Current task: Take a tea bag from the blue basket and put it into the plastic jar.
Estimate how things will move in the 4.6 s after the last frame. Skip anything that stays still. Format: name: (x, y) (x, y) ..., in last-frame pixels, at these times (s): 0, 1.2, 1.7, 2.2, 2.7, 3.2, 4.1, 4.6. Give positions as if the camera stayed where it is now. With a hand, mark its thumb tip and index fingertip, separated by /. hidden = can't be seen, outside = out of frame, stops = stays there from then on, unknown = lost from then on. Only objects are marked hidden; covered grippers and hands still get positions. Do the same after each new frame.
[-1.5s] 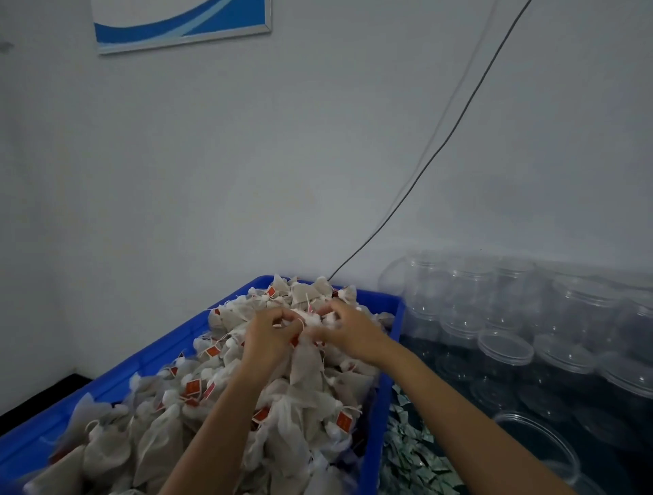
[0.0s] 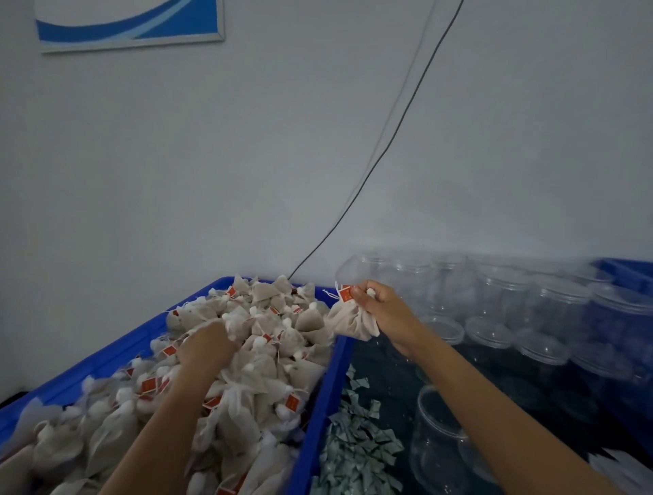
bunch of white tea bags: (351, 315) (466, 411) (496, 375) (483, 401) (490, 382) (480, 386) (437, 434) (439, 431)
white tea bags with red tags: (225, 332) (429, 375) (419, 404) (433, 383) (454, 408) (446, 444) (444, 463) (444, 463)
left hand: (239, 338)/(213, 331) (422, 330)/(421, 351) (454, 354)/(448, 362) (440, 325)/(437, 326) (451, 394)/(451, 377) (453, 420)/(449, 415) (421, 393)/(426, 393) (402, 456)/(397, 441)
right hand: (351, 287)/(349, 300) (451, 378)/(460, 390) (497, 335)/(489, 343) (469, 368)/(463, 377) (486, 340)/(475, 345) (485, 343)/(473, 353) (439, 425)/(438, 441) (494, 403)/(471, 402)

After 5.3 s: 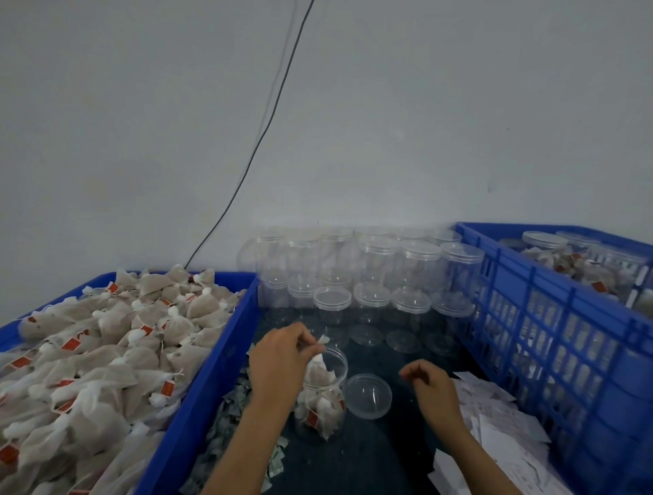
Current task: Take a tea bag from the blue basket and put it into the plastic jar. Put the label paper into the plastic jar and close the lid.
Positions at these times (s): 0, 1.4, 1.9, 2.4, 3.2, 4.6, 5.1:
clear plastic jar: (321, 393) (343, 375) (344, 374) (344, 379) (345, 375) (348, 380) (357, 387)
clear round jar lid: (367, 396) (367, 396) (367, 396) (367, 396) (379, 386) (379, 359) (371, 349)
bunch of white tea bags: (320, 386) (342, 370) (342, 372) (344, 383) (344, 372) (348, 377) (356, 387)
white tea bags with red tags: (321, 410) (343, 389) (343, 389) (347, 391) (345, 393) (336, 388) (349, 400)
small green sachet: (322, 340) hidden (354, 367) hidden hidden hidden hidden
white label paper: hidden (469, 389) (382, 328) (335, 362) hidden hidden hidden
left hand: (324, 341)/(316, 344) (364, 403)/(336, 361) (367, 401)/(335, 361) (365, 397)/(335, 361) (368, 406)/(328, 363) (361, 415)/(326, 360) (344, 379)/(348, 377)
right hand: (418, 384)/(401, 377) (468, 370)/(473, 360) (390, 329)/(386, 329) (346, 355)/(344, 355) (374, 387)/(395, 358) (367, 362)/(371, 334) (372, 357)/(368, 329)

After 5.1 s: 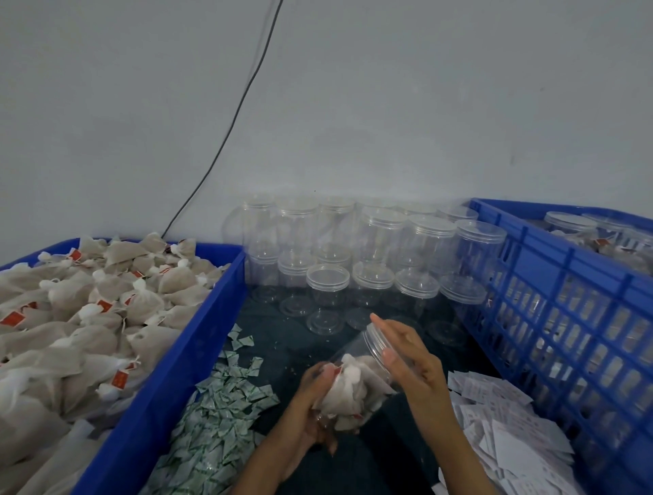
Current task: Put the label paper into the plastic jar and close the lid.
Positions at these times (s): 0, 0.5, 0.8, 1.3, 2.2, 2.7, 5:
clear plastic jar: (354, 384) (353, 380) (343, 371) (347, 386) (344, 368) (373, 348) (586, 243)
clear round jar lid: (382, 348) (387, 354) (391, 352) (382, 359) (388, 350) (412, 320) (591, 226)
bunch of white tea bags: (353, 385) (343, 380) (339, 373) (338, 383) (338, 372) (366, 350) hidden
white tea bags with red tags: (343, 400) (334, 396) (326, 381) (330, 399) (328, 380) (354, 359) hidden
white label paper: hidden (376, 375) (371, 368) (367, 378) (371, 369) (401, 346) hidden
left hand: (338, 373)/(343, 369) (322, 360)/(369, 392) (335, 366)/(322, 333) (320, 356)/(365, 389) (332, 361)/(325, 347) (384, 374)/(356, 331) (579, 258)/(595, 229)
right hand: (375, 351)/(370, 316) (382, 359)/(374, 322) (387, 340)/(376, 312) (368, 359)/(350, 330) (386, 339)/(407, 301) (388, 295)/(404, 274) (593, 245)/(619, 236)

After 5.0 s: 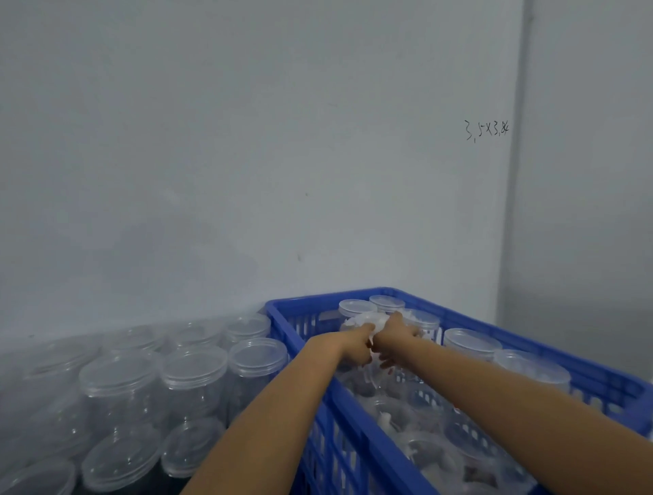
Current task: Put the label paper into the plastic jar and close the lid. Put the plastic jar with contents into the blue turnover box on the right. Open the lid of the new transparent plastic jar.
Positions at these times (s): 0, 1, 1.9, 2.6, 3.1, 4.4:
clear round jar lid: (366, 322) (380, 324) stops
clear plastic jar: (120, 403) (120, 403) (125, 403) (24, 482) outside outside
clear round jar lid: (118, 373) (118, 373) (132, 368) (41, 428) outside outside
left hand: (361, 359)/(371, 321) (247, 332)/(251, 320) (131, 439)/(84, 396) outside outside outside
right hand: (371, 341)/(391, 323) (292, 312)/(284, 306) (137, 440)/(162, 408) (70, 425)/(72, 405) outside outside

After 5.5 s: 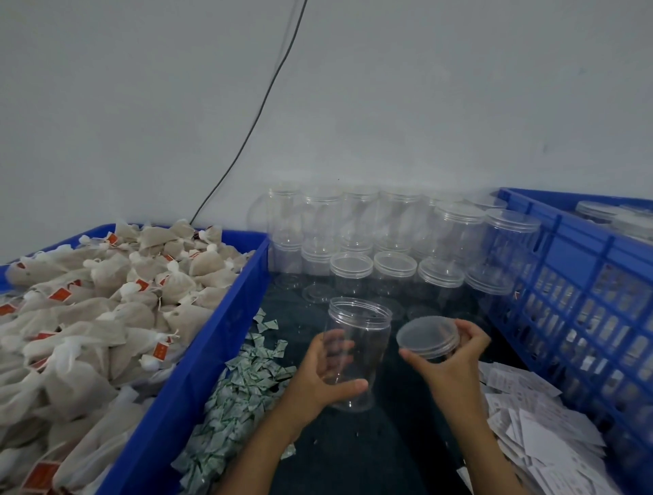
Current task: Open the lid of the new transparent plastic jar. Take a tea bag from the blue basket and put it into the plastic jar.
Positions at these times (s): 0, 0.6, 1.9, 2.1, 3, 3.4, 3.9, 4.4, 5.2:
clear round jar lid: (428, 337) (400, 377) stops
bunch of white tea bags: hidden hidden (197, 257) (195, 259) (164, 268) (174, 270) (171, 269) (182, 269) (201, 259)
left hand: (370, 387)/(346, 336) (378, 409)/(336, 340) (133, 290)/(127, 271) (145, 285)/(138, 264) (113, 253)/(117, 243) (135, 281)/(132, 278) (131, 250)/(129, 243) (125, 267)/(126, 256) (117, 212)/(111, 212)
right hand: (399, 356)/(450, 321) (377, 385)/(416, 327) (185, 274)/(176, 271) (170, 273)/(169, 278) (177, 243)/(175, 255) (193, 242)/(191, 240) (171, 241)/(157, 238) (203, 243)/(195, 239) (223, 239)/(215, 238)

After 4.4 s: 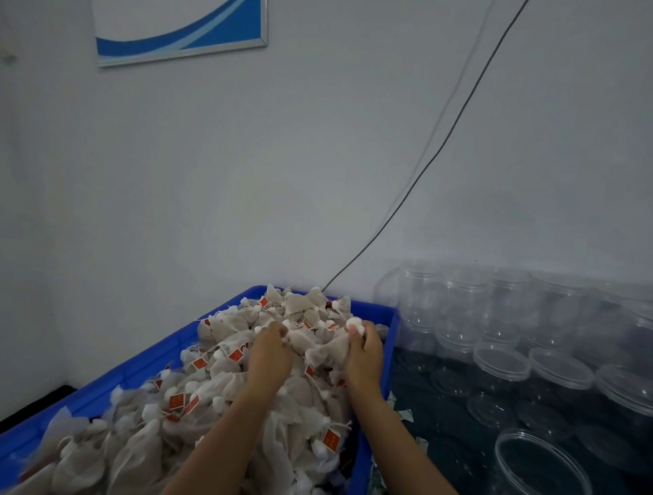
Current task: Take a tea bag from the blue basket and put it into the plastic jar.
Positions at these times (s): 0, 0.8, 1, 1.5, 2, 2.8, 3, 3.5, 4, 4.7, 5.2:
bunch of white tea bags: (336, 347) (352, 340) (352, 340) (349, 337) (536, 360) (610, 440) (616, 439) (600, 423) (575, 459) (547, 432) (549, 436)
white tea bags with red tags: hidden (275, 300) (292, 328) (315, 326) (449, 336) (532, 491) (517, 449) outside outside stops
left hand: (286, 337)/(285, 326) (286, 288)/(278, 286) (291, 320)/(299, 321) (321, 315)/(311, 327) (458, 322)/(437, 312) (565, 468)/(541, 441) (565, 406)/(550, 407) (558, 429)/(567, 446) (554, 447)/(544, 415) (537, 437)/(547, 419) (533, 420)/(532, 425)
right hand: (355, 324)/(347, 319) (374, 322)/(366, 320) (375, 324)/(369, 322) (364, 315)/(356, 314) (562, 323)/(547, 320) (626, 399)/(618, 402) (632, 398)/(622, 398) (596, 384)/(585, 384) (550, 415)/(539, 417) (541, 392)/(539, 389) (544, 400)/(541, 392)

